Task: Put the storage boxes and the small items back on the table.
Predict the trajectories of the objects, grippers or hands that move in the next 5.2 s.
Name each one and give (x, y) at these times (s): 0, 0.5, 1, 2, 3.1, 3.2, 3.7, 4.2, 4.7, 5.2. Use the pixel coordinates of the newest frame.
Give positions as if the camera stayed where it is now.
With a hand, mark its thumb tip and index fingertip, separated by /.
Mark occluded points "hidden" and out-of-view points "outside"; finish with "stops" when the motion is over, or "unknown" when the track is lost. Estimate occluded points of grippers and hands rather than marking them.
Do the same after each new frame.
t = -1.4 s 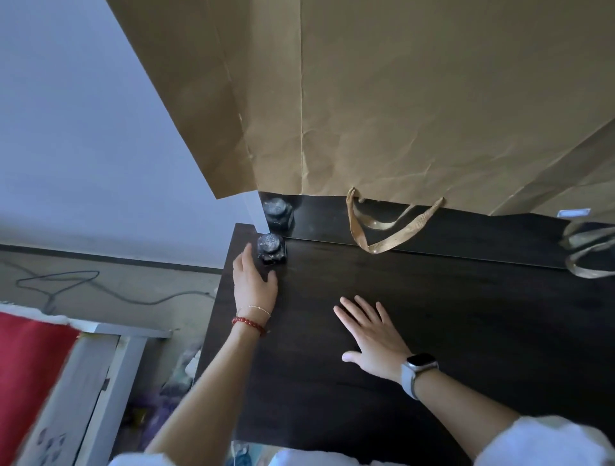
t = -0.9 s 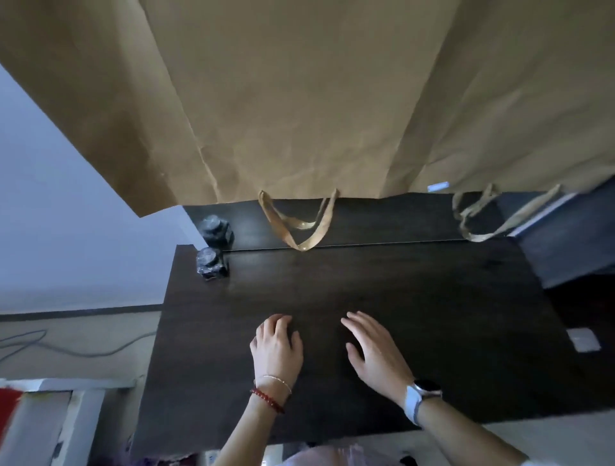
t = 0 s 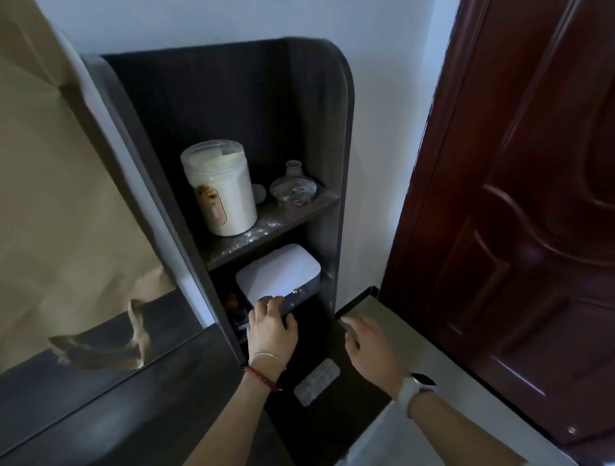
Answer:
white-lidded plastic storage box: (279, 276) (279, 273) (297, 273) outside outside stops
small square glass bottle: hidden hidden (242, 320) (242, 320) (242, 320) (242, 320) (244, 319) (334, 308) (327, 325) (223, 389)
small orange-brown gourd-shaped item: (232, 303) (232, 303) (232, 303) (232, 303) (232, 303) (232, 303) (232, 303) (264, 307) (298, 311) (174, 407)
left hand: (288, 316)/(279, 299) (278, 303)/(248, 297) (288, 303)/(265, 303) outside (88, 461)/(83, 448) (154, 410)/(154, 395) (228, 355)/(228, 342) (266, 293)/(239, 278) (297, 324)/(295, 310) (187, 407)/(176, 400)
right hand: (346, 328)/(341, 310) (310, 272)/(318, 255) (321, 275)/(330, 260) outside (169, 434)/(160, 417) (218, 383)/(214, 366) (242, 323)/(245, 306) (329, 316)/(335, 303) (323, 332)/(328, 321) (219, 399)/(216, 377)

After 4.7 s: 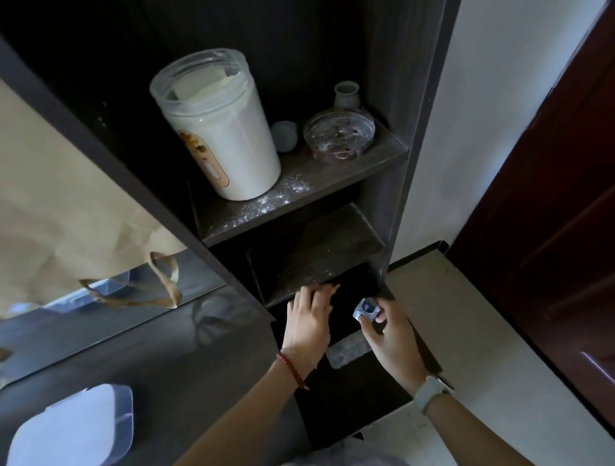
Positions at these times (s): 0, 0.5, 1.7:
small square glass bottle: (366, 309) (242, 352) (235, 286)
small orange-brown gourd-shaped item: (332, 289) (197, 355) hidden
left hand: (328, 305)/(329, 286) (209, 360)/(200, 350) (212, 300)/(208, 291)
right hand: (359, 318)/(368, 305) (237, 362)/(238, 339) (250, 332)/(238, 299)

